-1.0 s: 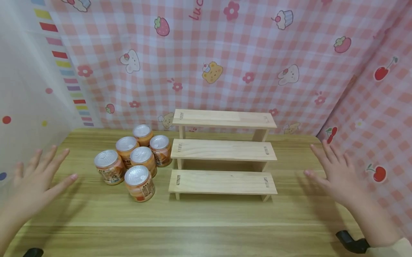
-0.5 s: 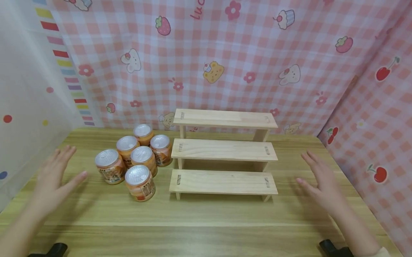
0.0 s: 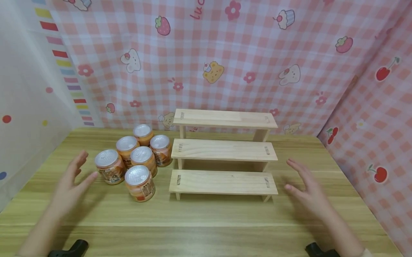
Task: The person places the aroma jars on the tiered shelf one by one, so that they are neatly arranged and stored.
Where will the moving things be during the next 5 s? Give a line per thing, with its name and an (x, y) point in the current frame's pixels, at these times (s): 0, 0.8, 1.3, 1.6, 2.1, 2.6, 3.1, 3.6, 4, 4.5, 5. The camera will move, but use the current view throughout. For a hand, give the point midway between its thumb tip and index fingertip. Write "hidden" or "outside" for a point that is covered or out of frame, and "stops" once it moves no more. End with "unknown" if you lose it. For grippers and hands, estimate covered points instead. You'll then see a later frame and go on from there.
peach-colored aroma jar with silver lid: (111, 167) (111, 167) (110, 167) (110, 167) (110, 168) (108, 166) (101, 161) (102, 149) (112, 137) (141, 128) (175, 119)
left hand: (96, 160) (107, 160) (109, 159) (110, 158) (111, 159) (107, 158) (101, 152) (101, 140) (111, 127) (140, 118) (174, 107)
right hand: (280, 171) (268, 183) stops

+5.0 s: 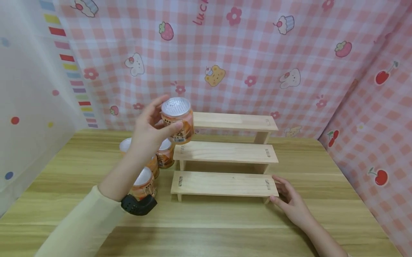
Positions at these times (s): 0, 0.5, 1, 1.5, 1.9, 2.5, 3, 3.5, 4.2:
peach-colored aroma jar with silver lid: (178, 121) (211, 108) (236, 104) (243, 103) (246, 107) stops
left hand: (177, 110) (210, 98) (234, 93) (242, 91) (245, 94) (247, 96) (242, 98) (233, 110) (211, 142)

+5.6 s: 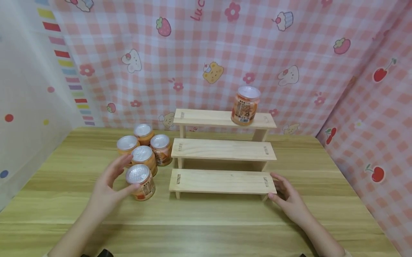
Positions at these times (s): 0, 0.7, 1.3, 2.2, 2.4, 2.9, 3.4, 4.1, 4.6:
peach-colored aroma jar with silver lid: (140, 182) (141, 182) (140, 182) (140, 184) (140, 183) (144, 179) (150, 170) (175, 149) (187, 131)
left hand: (138, 167) (138, 176) (140, 176) (139, 178) (140, 177) (143, 173) (149, 163) (173, 145) (184, 126)

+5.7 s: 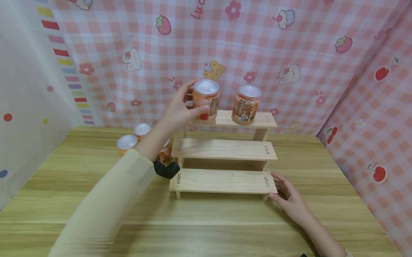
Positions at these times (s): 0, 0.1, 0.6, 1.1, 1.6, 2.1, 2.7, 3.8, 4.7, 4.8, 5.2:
left hand: (204, 95) (205, 93) (205, 91) (207, 96) (206, 95) (196, 89) (176, 101) (122, 124) (121, 138) (121, 139) (128, 143)

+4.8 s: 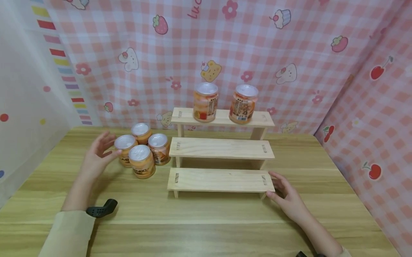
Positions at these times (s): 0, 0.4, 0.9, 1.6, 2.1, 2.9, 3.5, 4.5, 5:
orange aroma jar with silver lid: (127, 149) (127, 150) (126, 149) (120, 149) (113, 142) (120, 133) (149, 137) (200, 136) (223, 136)
left hand: (119, 139) (126, 143) (126, 144) (120, 143) (112, 137) (119, 127) (147, 129) (196, 128) (219, 128)

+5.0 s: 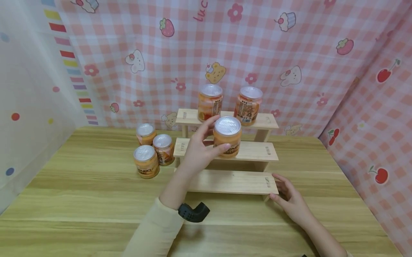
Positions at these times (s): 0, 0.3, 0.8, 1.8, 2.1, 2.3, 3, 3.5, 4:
orange aroma jar with silver lid: (227, 137) (237, 137) (249, 136) (248, 138) stops
left hand: (223, 129) (234, 129) (245, 127) (245, 130) (245, 131) (246, 130) (241, 131) (225, 137) (198, 141)

